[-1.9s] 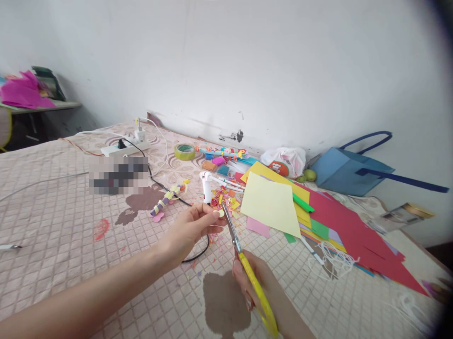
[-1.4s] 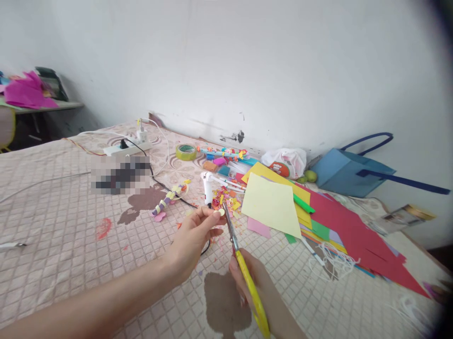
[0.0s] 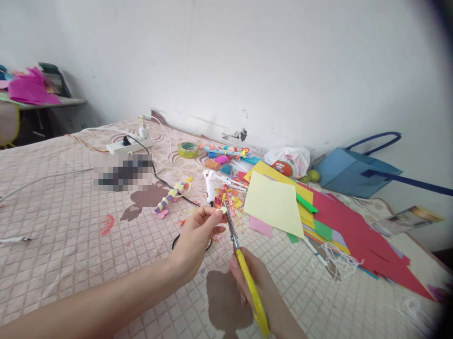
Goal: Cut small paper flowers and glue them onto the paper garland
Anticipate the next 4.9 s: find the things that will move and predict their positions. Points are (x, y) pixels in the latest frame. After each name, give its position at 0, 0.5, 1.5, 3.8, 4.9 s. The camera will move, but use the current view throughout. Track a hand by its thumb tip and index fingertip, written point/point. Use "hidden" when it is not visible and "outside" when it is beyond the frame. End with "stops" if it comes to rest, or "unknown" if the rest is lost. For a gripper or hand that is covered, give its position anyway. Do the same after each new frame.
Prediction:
scissors with yellow and red handles: (239, 254) (238, 254) (246, 255) (247, 254) (250, 257)
right hand: (227, 255)/(234, 271) (226, 256)/(233, 270) (231, 258)/(244, 270) (231, 260)/(243, 271) (238, 264)/(250, 276)

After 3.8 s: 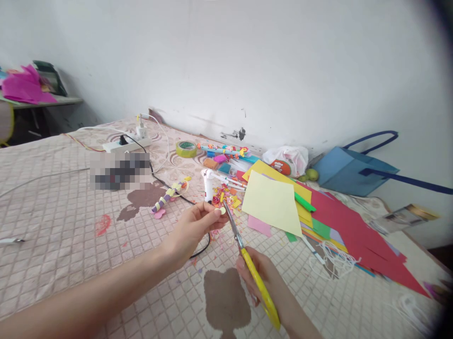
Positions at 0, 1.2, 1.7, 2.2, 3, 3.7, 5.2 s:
scissors with yellow and red handles: (244, 253) (248, 256) (248, 257) (248, 257) (251, 259) (271, 229) (272, 233)
pale yellow paper flower: (222, 211) (224, 213) (224, 213) (223, 213) (223, 217) (224, 225) (223, 233)
left hand: (223, 211)/(217, 217) (226, 212)/(218, 218) (226, 213)/(218, 218) (225, 212)/(218, 217) (224, 216)/(217, 219) (223, 225)/(219, 228) (224, 231)/(219, 234)
right hand: (228, 260)/(241, 270) (235, 264)/(247, 275) (235, 265)/(246, 275) (236, 263)/(248, 275) (241, 268)/(248, 279) (271, 234)/(277, 227) (228, 235)/(222, 241)

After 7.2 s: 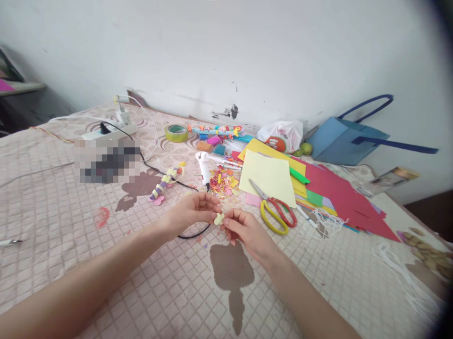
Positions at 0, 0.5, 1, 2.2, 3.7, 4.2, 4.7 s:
pale yellow paper flower: (219, 218) (219, 221) (221, 213) (216, 244) stops
left hand: (218, 216)/(219, 203) (186, 192)/(186, 195) (211, 203)/(207, 205) (176, 172)/(176, 175) (161, 190)/(158, 181) (158, 193)/(160, 192) (158, 198)/(160, 192)
right hand: (223, 221)/(224, 224) (223, 223)/(225, 228) (224, 213)/(225, 218) (220, 232)/(219, 233) (224, 219)/(224, 226) stops

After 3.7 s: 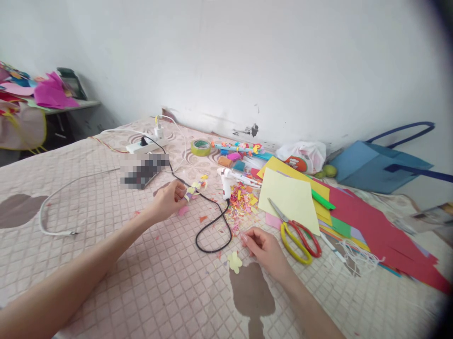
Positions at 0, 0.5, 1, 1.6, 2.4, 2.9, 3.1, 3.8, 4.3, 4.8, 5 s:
white hot glue gun: (226, 175) (226, 175) (226, 175) (226, 175) (226, 175) (226, 175) (226, 175) (226, 175) (242, 186) (232, 211) (231, 210)
pale yellow paper flower: (236, 262) (236, 262) (236, 262) (236, 262) (236, 256) (227, 241) (215, 234) (187, 200) (186, 203) (183, 210) (183, 212)
left hand: (187, 201)/(185, 192) (185, 204)/(186, 203) (185, 208)/(186, 202) (186, 207)/(185, 206) (185, 207)/(193, 200) (208, 224)/(210, 221) (215, 229)/(212, 236) (188, 201)/(186, 199) (183, 204)/(181, 205) (177, 209)/(178, 211) (178, 210)/(179, 212)
right hand: (245, 237)/(245, 245) (245, 238)/(244, 244) (244, 238)/(243, 243) (244, 238)/(244, 244) (243, 255)/(244, 261) (233, 242)/(233, 247) (221, 235)/(218, 238) (221, 185)/(225, 189) (238, 201)/(241, 211) (229, 226)/(230, 237) (228, 224)/(231, 236)

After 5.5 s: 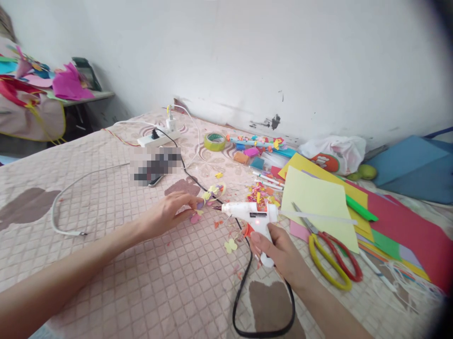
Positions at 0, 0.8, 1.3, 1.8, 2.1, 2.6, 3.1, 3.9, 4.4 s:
white hot glue gun: (254, 216) (240, 218) (239, 219) (240, 218) (240, 220) (262, 186) (249, 186) stops
pale yellow paper flower: (199, 213) (199, 217) (199, 218) (199, 217) (198, 218) (195, 207) (198, 210) (196, 204) (200, 206)
left hand: (194, 211)/(194, 213) (194, 218)/(199, 219) (194, 220)/(199, 220) (194, 220)/(199, 219) (193, 219)/(198, 219) (190, 211)/(194, 212) (193, 207)/(195, 209) (196, 202)/(194, 205) (199, 206)/(192, 208)
right hand: (251, 233)/(253, 244) (240, 232)/(245, 245) (239, 233)/(245, 251) (239, 233)/(247, 253) (240, 235)/(247, 252) (259, 196)/(263, 210) (256, 191)/(254, 190) (218, 211)/(203, 207) (218, 212)/(204, 207)

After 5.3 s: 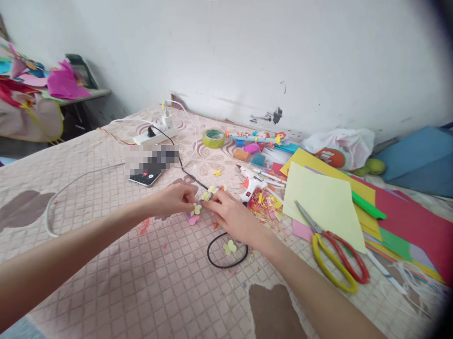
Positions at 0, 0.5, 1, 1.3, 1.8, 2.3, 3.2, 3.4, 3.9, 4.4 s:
white hot glue gun: (251, 184) (251, 184) (251, 184) (251, 184) (251, 184) (251, 184) (270, 163) (279, 176) (271, 227) (257, 240)
pale yellow paper flower: (229, 248) (229, 248) (229, 248) (229, 248) (230, 248) (236, 237) (195, 218) (194, 215) (198, 234) (197, 237)
right hand: (214, 212)/(200, 209) (213, 213)/(201, 209) (215, 212)/(202, 210) (231, 212)/(215, 208) (238, 251)/(240, 252) (251, 236)/(251, 241) (268, 174)/(266, 182) (277, 185)/(277, 181) (266, 248)/(264, 254) (254, 263)/(244, 250)

